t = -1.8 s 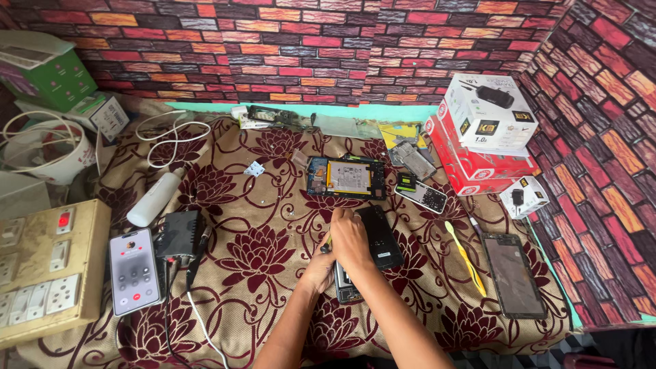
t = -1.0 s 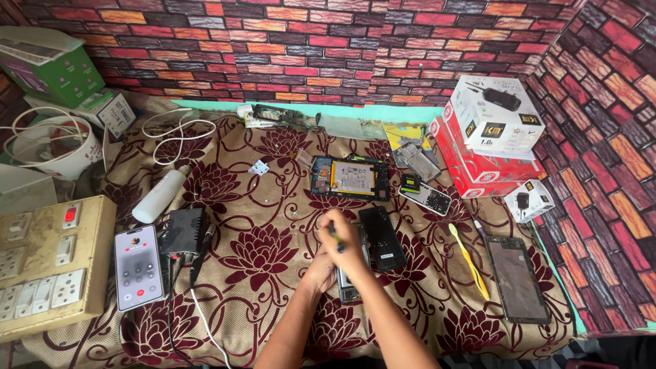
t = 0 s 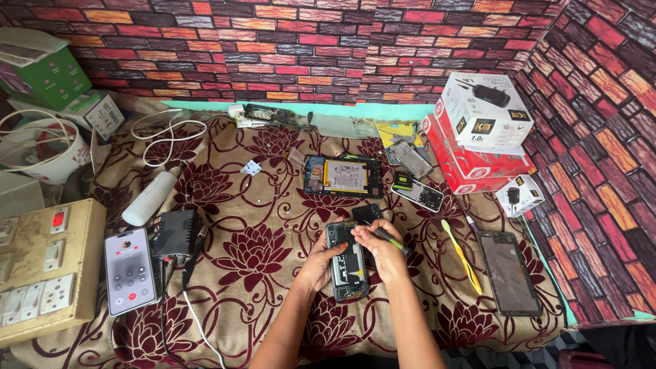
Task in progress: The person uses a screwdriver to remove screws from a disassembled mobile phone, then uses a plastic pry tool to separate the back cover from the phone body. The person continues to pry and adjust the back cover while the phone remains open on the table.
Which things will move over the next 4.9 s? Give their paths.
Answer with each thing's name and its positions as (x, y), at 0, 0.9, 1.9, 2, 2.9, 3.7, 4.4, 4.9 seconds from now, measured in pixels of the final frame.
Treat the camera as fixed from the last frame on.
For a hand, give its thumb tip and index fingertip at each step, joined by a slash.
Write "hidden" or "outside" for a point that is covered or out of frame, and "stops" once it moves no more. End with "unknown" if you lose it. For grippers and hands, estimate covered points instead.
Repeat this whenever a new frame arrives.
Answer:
black and yellow-green screwdriver: (390, 239) (382, 270) (379, 266) stops
left hand: (346, 246)/(342, 218) (346, 247)/(343, 218) (226, 290)/(230, 273) (168, 306)/(155, 290) (126, 293)/(43, 327) (96, 307)/(99, 295) (89, 296)/(97, 281) (89, 287)/(96, 275)
right hand: (363, 232)/(371, 229) (379, 245)/(377, 242) (366, 244)/(361, 251) stops

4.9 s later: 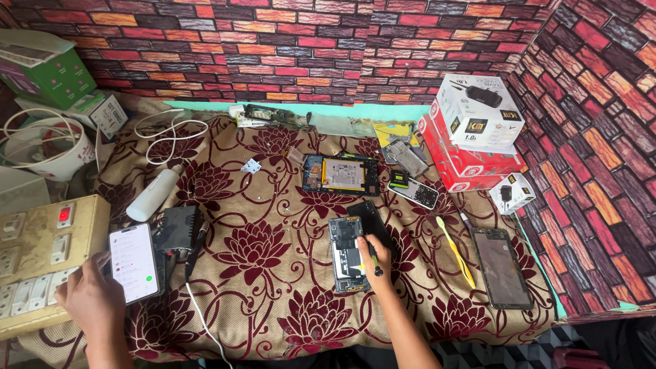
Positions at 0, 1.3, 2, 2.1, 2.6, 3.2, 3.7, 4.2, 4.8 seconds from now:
left hand: (96, 279)/(103, 267) (108, 272)/(108, 247) (91, 303)/(86, 278) (91, 309)/(85, 282) (99, 309)/(95, 282) (100, 312)/(94, 283) (100, 313)/(96, 287) (104, 319)/(94, 292) (162, 281)/(144, 264)

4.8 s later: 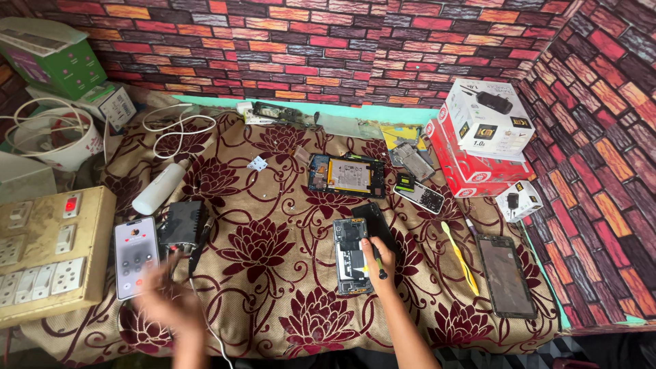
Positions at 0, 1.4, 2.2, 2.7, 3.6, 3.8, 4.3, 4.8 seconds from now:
left hand: (167, 275)/(150, 257) (347, 236)/(350, 229) (349, 238)/(353, 233) stops
right hand: (363, 239)/(360, 247) (376, 241)/(380, 238) (358, 247)/(361, 244) (361, 245)/(362, 242) (357, 246)/(359, 243) (358, 246)/(360, 242) (360, 243)/(364, 239) (357, 240)/(362, 235)

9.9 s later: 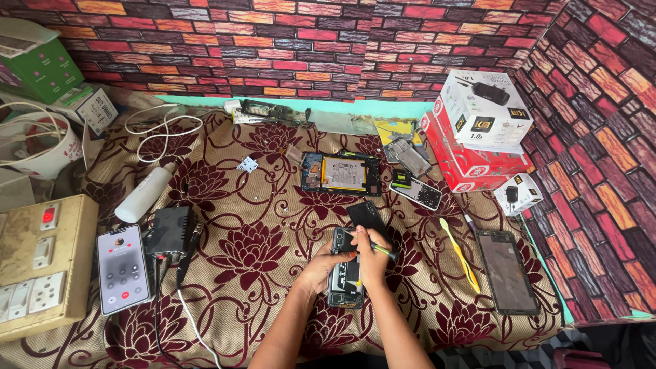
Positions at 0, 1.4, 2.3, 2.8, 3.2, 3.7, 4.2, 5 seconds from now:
black and yellow-green screwdriver: (377, 247) (338, 252) (391, 237) (397, 246) (396, 255) (398, 260) (384, 271) (360, 263)
right hand: (359, 228)/(352, 233) (351, 237)/(345, 226) (375, 226)/(378, 223) (375, 232)/(386, 231) (379, 236)/(380, 236) (377, 238)/(386, 239) (367, 250)/(372, 251) (365, 243)/(367, 244)

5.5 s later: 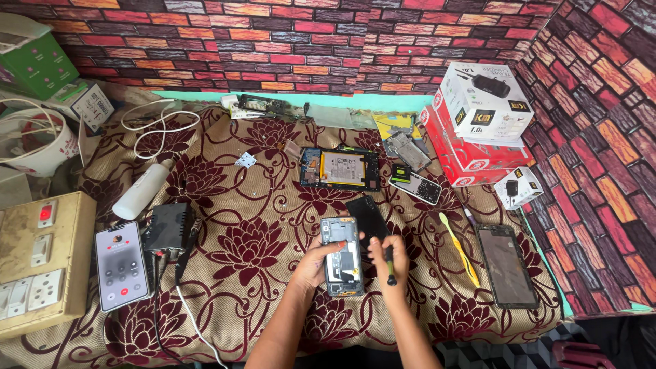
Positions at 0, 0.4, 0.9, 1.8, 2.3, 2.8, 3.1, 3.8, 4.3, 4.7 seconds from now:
opened smartphone with exposed battery: (341, 256) (350, 242) (359, 249) (365, 246) stops
black and yellow-green screwdriver: (390, 262) (394, 249) (396, 231) (360, 275) (360, 271) (360, 272) (363, 271) (360, 268) stops
left hand: (343, 245)/(348, 218) (322, 231)/(339, 226) (351, 252)/(356, 234) (344, 253)/(356, 233) stops
right hand: (374, 241)/(379, 249) (369, 237)/(379, 239) (381, 217)/(388, 215) (346, 260)/(351, 256) (345, 256)/(350, 254) stops

